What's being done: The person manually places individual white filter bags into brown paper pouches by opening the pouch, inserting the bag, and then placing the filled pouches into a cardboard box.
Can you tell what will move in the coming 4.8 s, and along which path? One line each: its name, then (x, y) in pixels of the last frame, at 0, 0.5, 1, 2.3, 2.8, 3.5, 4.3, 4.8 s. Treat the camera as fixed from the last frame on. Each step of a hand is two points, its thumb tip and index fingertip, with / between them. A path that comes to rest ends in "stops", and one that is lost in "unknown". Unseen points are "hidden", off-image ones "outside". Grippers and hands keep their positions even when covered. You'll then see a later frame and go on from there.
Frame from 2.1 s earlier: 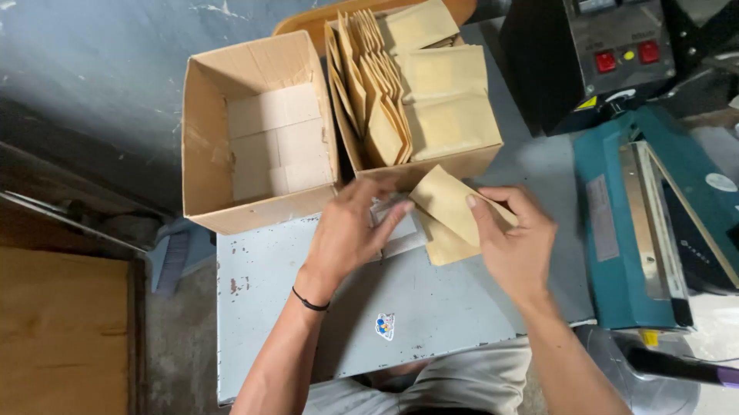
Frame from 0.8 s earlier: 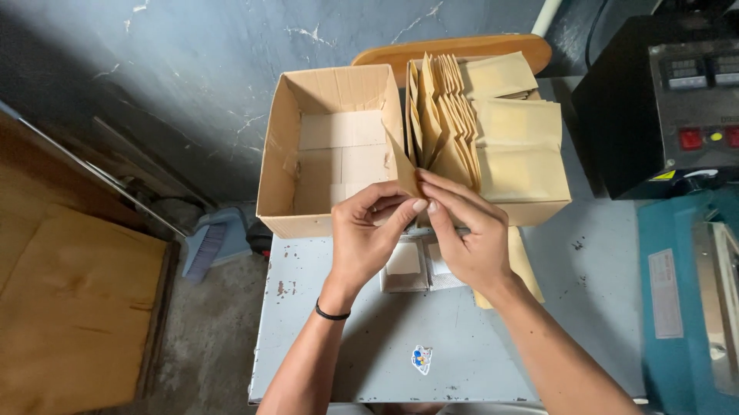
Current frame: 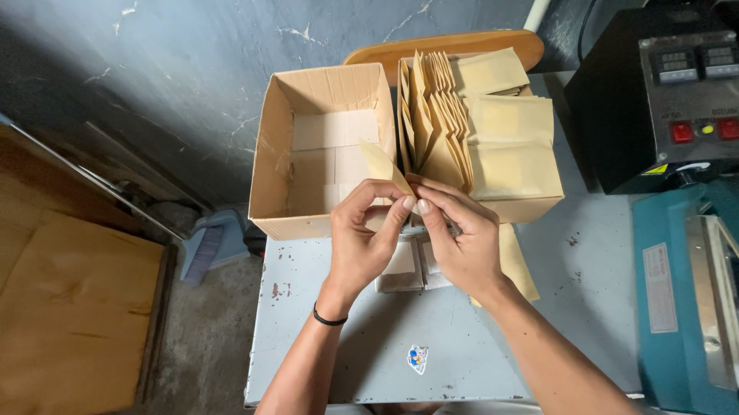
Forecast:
brown paper pouch: (386, 168) (380, 177) (402, 174) (424, 172) (396, 186) (360, 200) (359, 197) (376, 202)
left hand: (410, 199)/(411, 198) (414, 201)/(411, 208) (352, 172)/(334, 155) (372, 180)/(374, 188) (338, 177)/(347, 153) (310, 178)/(335, 160) (342, 176)/(339, 154) (362, 180)/(398, 166)
right hand: (422, 201)/(412, 186) (427, 205)/(422, 189) (453, 188)/(453, 185) (470, 173)/(469, 186) (434, 201)/(436, 211) (387, 230)/(388, 237) (424, 232)/(400, 238) (433, 269)/(465, 239)

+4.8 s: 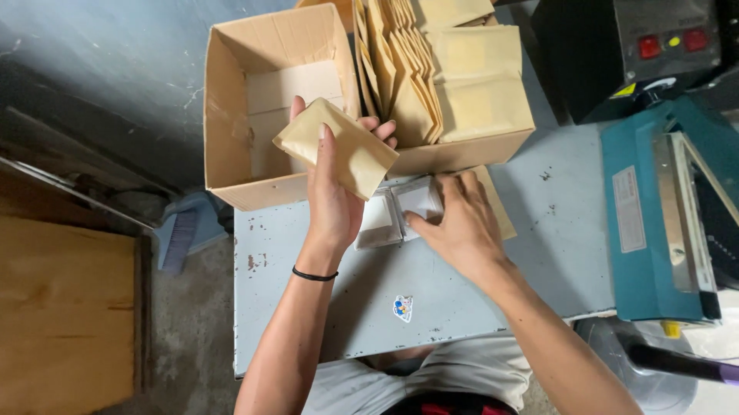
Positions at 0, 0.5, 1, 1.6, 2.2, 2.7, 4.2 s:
brown paper pouch: (337, 148) (342, 147) (306, 139) (278, 138) (273, 136) (290, 134) (311, 136)
white filter bag: (418, 204) (419, 200) (426, 203) (369, 180) (367, 163) (372, 176) (378, 183)
left hand: (316, 122)/(357, 106) (321, 123)/(360, 107) (274, 112)/(317, 91) (232, 119)/(235, 100) (230, 124)/(221, 101) (254, 112)/(298, 82) (283, 111)/(325, 81)
right hand: (408, 217)/(439, 184) (409, 221)/(441, 180) (428, 203)/(435, 193) (368, 183)/(352, 148) (363, 152)/(358, 146) (369, 158)/(362, 162) (377, 157)/(372, 152)

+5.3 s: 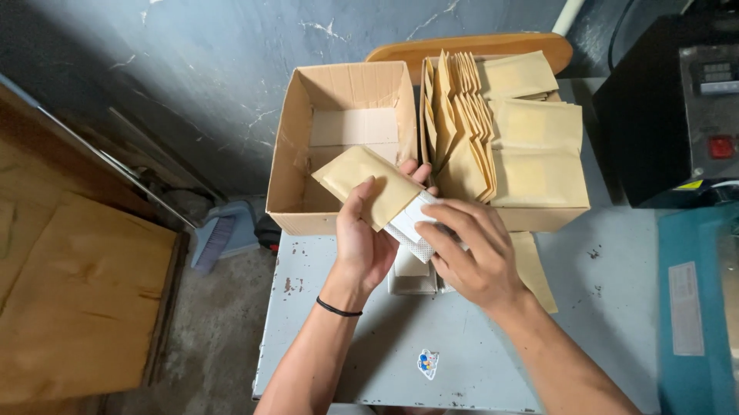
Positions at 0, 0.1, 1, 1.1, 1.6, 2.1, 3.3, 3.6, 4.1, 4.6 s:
brown paper pouch: (367, 187) (369, 184) (367, 192) (363, 193) (364, 193) (366, 193) (387, 192) (440, 165) (444, 164) (433, 167)
white filter bag: (416, 224) (414, 223) (388, 234) (386, 234) (384, 236) (381, 237) hidden hidden hidden hidden
left hand: (375, 183)/(412, 160) (373, 180)/(400, 156) (338, 169)/(345, 142) (332, 169)/(340, 142) (333, 170)/(347, 145) (337, 171)/(352, 146) (379, 169)/(396, 148) (439, 207)/(434, 206) (438, 205)/(436, 213) (443, 200)/(441, 199)
right hand: (431, 223)/(418, 226) (432, 224)/(417, 228) (404, 225)/(394, 227) (398, 234)/(392, 233) (399, 234)/(389, 230) (398, 232)/(388, 228) (446, 211)/(456, 188) (442, 203)/(445, 219) (449, 198)/(453, 219) (459, 194)/(465, 221)

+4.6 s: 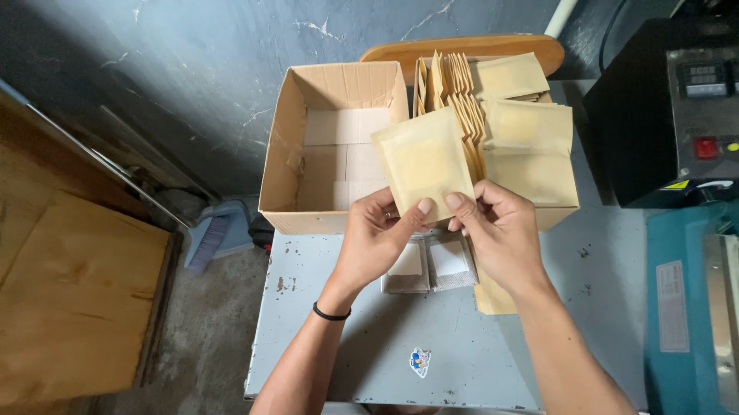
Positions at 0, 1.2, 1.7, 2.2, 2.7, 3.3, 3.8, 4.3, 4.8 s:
brown paper pouch: (425, 166) (437, 181) (475, 131) (457, 165) hidden hidden hidden hidden hidden
brown paper pouch: (494, 289) (494, 289) (494, 289) (494, 289) (494, 289) (494, 289) (543, 271) (576, 268) (475, 200)
left hand: (434, 198)/(433, 198) (416, 192)/(409, 185) (362, 169)/(365, 166) (450, 223)/(444, 201) (455, 222)/(459, 205) (492, 277)/(489, 271) (489, 286)/(492, 272) (508, 260)/(493, 202) (408, 187)/(417, 189)
right hand: (450, 193)/(456, 220) (463, 172)/(472, 186) (506, 133)/(513, 151) (462, 176)/(482, 184) (499, 156)/(512, 178) (499, 278)/(548, 252) (503, 288)/(547, 260) (545, 255)/(550, 259) (495, 207)/(500, 221)

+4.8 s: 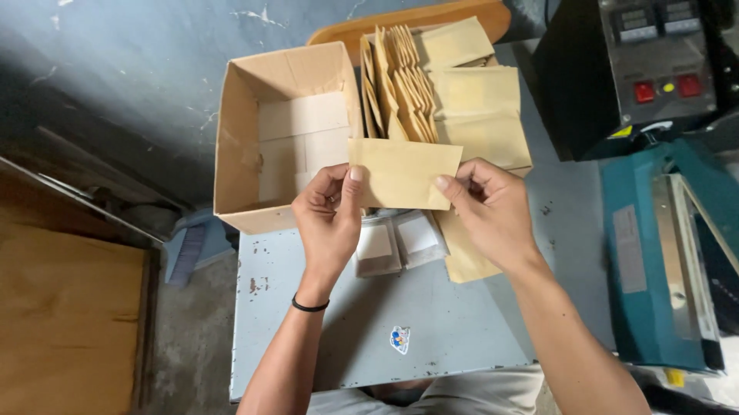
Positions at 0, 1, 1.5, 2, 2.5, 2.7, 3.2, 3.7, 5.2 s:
brown paper pouch: (404, 174) (368, 145) (369, 144) (372, 147) (357, 145) (370, 149) (373, 161) (381, 161) (357, 162)
left hand: (353, 170)/(363, 171) (383, 183)/(376, 168) (378, 178)/(381, 173) (378, 179)/(383, 176) (384, 186)/(384, 182) (318, 163)/(309, 147) (318, 161)/(326, 164) (326, 164)/(333, 170) (285, 157)/(314, 139)
right hand: (444, 179)/(451, 192) (395, 177)/(388, 169) (386, 183)/(384, 166) (391, 187)/(388, 170) (408, 175)/(399, 170) (426, 170)/(422, 163) (430, 168)/(430, 158) (429, 163)/(424, 166) (404, 174)/(396, 183)

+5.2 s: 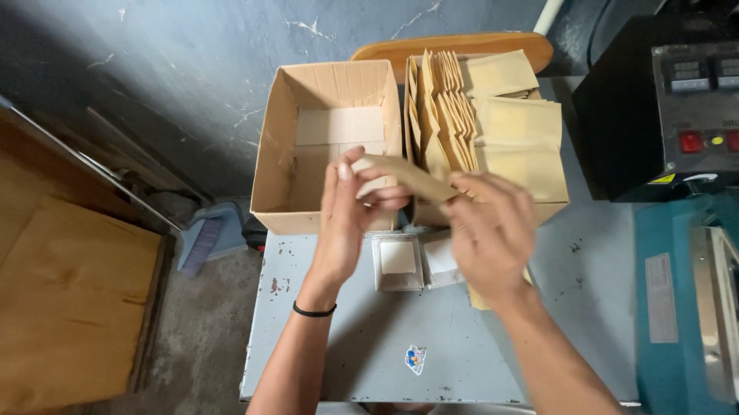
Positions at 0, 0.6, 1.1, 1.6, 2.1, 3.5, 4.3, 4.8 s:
brown paper pouch: (408, 179) (368, 196) (369, 196) (375, 203) (372, 197) (384, 197) (343, 182) (339, 179)
white filter bag: (442, 257) hidden hidden hidden hidden (447, 252) (428, 256) (425, 227)
left hand: (340, 167)/(364, 151) (333, 166)/(355, 156) (331, 165)/(349, 156) (327, 164)/(355, 163) (356, 169)/(352, 153) (373, 173)/(364, 150) (312, 157)/(319, 142) (307, 159)/(307, 141)
right hand: (453, 196)/(444, 203) (396, 217)/(393, 218) (402, 230)/(390, 231) (386, 240)/(388, 241) (401, 236)/(387, 228) (440, 275)/(469, 245) (422, 244)/(407, 241) (422, 202)/(412, 209)

